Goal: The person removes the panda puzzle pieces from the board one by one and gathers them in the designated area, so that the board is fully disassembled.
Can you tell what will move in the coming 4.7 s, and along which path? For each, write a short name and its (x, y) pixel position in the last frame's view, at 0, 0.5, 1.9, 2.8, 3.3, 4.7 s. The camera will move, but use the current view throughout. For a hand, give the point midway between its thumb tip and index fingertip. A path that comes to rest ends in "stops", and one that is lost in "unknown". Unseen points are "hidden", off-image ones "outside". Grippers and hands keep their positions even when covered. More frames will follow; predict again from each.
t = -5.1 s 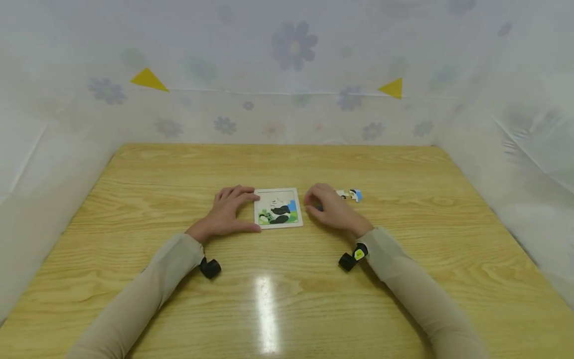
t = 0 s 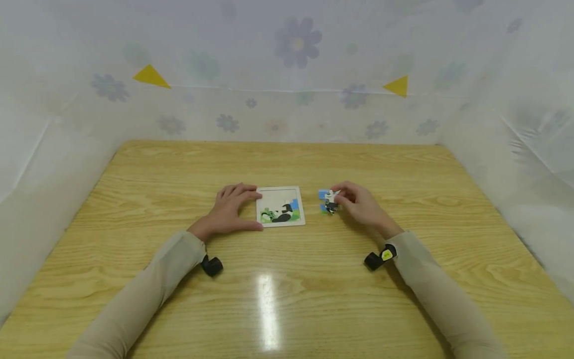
black and white panda torso puzzle piece: (332, 201) (341, 202) (343, 208) hidden hidden hidden
right hand: (334, 194) (345, 199) (349, 202) (326, 199) (314, 200) (294, 207)

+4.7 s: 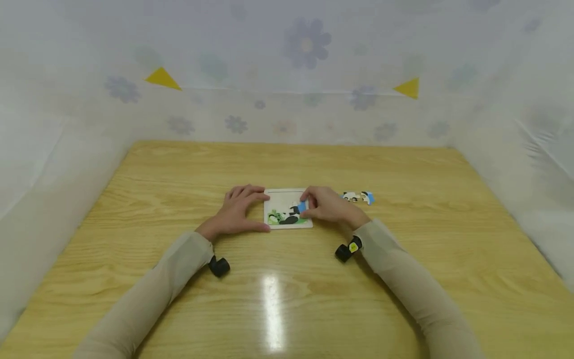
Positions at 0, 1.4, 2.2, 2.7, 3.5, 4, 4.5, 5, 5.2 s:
blue and black panda arm puzzle piece: (299, 208) (306, 202) (342, 202) (355, 205) (370, 211) stops
right hand: (301, 209) (310, 199) (347, 199) (361, 199) (375, 204) (376, 207) (376, 208) (368, 207) (357, 208)

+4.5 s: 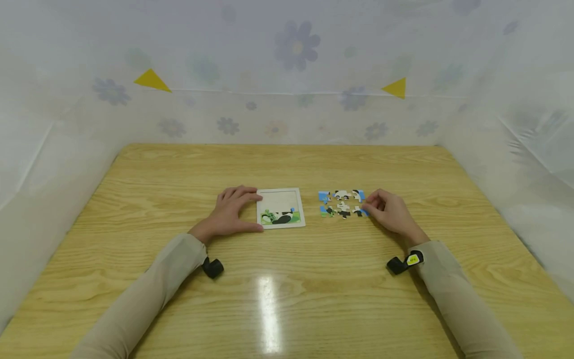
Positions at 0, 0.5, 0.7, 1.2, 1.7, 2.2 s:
right hand: (368, 205) (360, 205) (349, 206) (321, 203) (298, 202) (283, 208)

